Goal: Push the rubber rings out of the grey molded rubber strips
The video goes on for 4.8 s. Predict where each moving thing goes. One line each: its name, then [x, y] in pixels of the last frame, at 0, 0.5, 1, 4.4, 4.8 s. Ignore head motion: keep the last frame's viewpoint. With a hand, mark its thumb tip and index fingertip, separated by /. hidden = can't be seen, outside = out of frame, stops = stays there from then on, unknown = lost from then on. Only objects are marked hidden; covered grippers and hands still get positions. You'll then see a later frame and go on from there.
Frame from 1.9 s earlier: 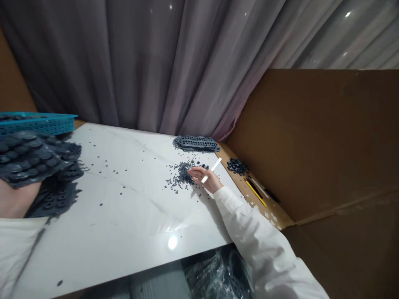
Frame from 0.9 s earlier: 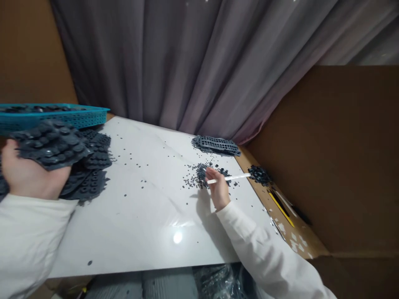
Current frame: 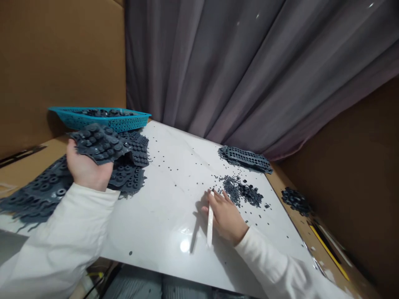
grey molded rubber strip: [98, 143] [102, 143] [99, 141] [191, 189] [191, 200]
white stick tool: [210, 220] [206, 208] [165, 180] [223, 237] [195, 224]
left hand: [69, 137]/[89, 134] [72, 137]/[92, 127] [67, 135]/[85, 127] [179, 205]/[182, 196] [168, 222]/[175, 210]
right hand: [201, 205]/[201, 197] [197, 198]/[199, 191] [165, 179]/[164, 168] [215, 228]/[212, 204] [194, 217]/[193, 199]

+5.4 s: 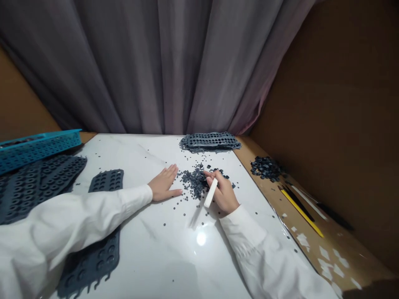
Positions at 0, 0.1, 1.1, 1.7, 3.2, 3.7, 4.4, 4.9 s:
white stick tool: [211, 192] [215, 192] [235, 189] [238, 189] [235, 191] [233, 191] [232, 192] [230, 190]
pile of small rubber scraps: [199, 180] [199, 180] [214, 181] [209, 182] [207, 181] stops
left hand: [182, 192]/[178, 169] [187, 190]/[182, 169] [207, 186]/[209, 174] [181, 186]/[177, 165] [195, 194]/[196, 176] [191, 199]/[190, 177] [198, 200]/[193, 177] [178, 222]/[178, 192]
right hand: [208, 178]/[209, 183] [212, 176]/[213, 181] [230, 169]/[225, 175] [234, 168]/[230, 176] [229, 170]/[226, 177] [227, 171]/[225, 178] stops

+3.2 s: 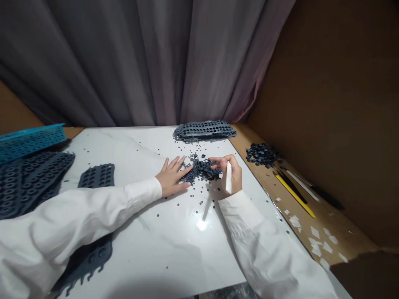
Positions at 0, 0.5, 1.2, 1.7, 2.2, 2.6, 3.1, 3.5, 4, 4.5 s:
grey molded rubber strip: [89, 249] [89, 249] [89, 249] [89, 249] [89, 249] [89, 249] [89, 249] [89, 249] outside outside
white stick tool: [229, 178] [227, 178] [226, 179] [224, 177] [225, 179] [228, 178] [239, 172] [239, 174] [126, 236] hidden
left hand: [190, 183]/[191, 165] [186, 188]/[185, 168] [193, 189]/[188, 167] [174, 212]/[173, 182] [161, 218]/[155, 224] [203, 182]/[198, 186] [217, 194]/[218, 194] [132, 243]/[144, 227] [40, 208]/[51, 211] outside/[4, 183]
right hand: [223, 157]/[220, 164] [221, 158]/[219, 166] [220, 159]/[219, 166] [219, 159]/[219, 166] [220, 159]/[220, 167] [222, 158]/[222, 165] [233, 153]/[230, 161] [230, 157]/[229, 163] [104, 243]/[128, 223] unknown

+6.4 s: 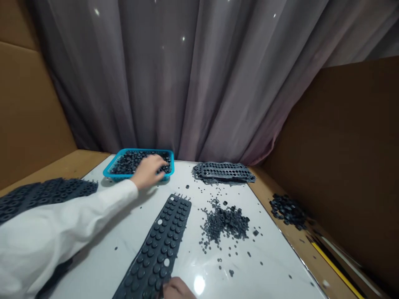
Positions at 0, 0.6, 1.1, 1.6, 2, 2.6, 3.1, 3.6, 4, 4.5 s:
white stick tool: [165, 296] outside outside outside outside outside outside outside outside outside
blue basket of rubber rings: [140, 165] [139, 166] [135, 172] stops
left hand: [164, 171]/[164, 165] [175, 168]/[173, 163] outside outside outside outside outside outside outside outside

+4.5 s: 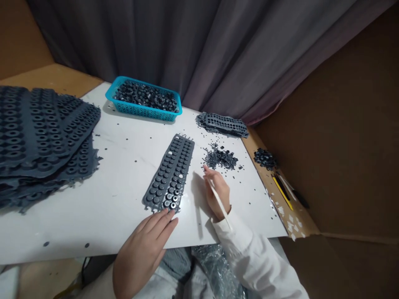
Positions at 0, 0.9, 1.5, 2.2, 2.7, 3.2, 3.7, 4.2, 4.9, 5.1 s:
grey molded rubber strip: [171, 172] [175, 171] [181, 177] stops
white stick tool: [219, 202] [216, 136] [226, 206] [224, 216] [220, 226] [229, 210] [226, 228] [239, 194] [226, 197] [226, 199]
left hand: [155, 242]/[178, 221] [179, 241]/[190, 211] [185, 245]/[196, 223] [181, 242]/[196, 223] [182, 241]/[197, 223] [182, 241]/[196, 223] [194, 245]/[196, 224] [191, 239]/[199, 222] [185, 239]/[198, 223] [184, 240]/[198, 222]
right hand: [204, 179]/[200, 176] [194, 132]/[199, 136] [199, 195]/[197, 195] [198, 202]/[196, 202] [198, 192]/[195, 195] [200, 199]/[200, 198] [199, 200]/[192, 199] [210, 180]/[209, 180] [200, 191]/[199, 192] [199, 192]/[198, 193]

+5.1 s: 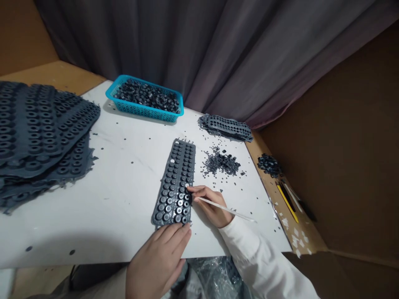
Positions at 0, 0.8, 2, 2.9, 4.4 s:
white stick tool: [224, 208] [220, 199] [214, 200] [214, 195] [218, 171]
right hand: [196, 199]/[195, 200] [196, 187]/[194, 188] [197, 178]/[191, 178] [195, 175]/[191, 176] [198, 166]/[198, 167]

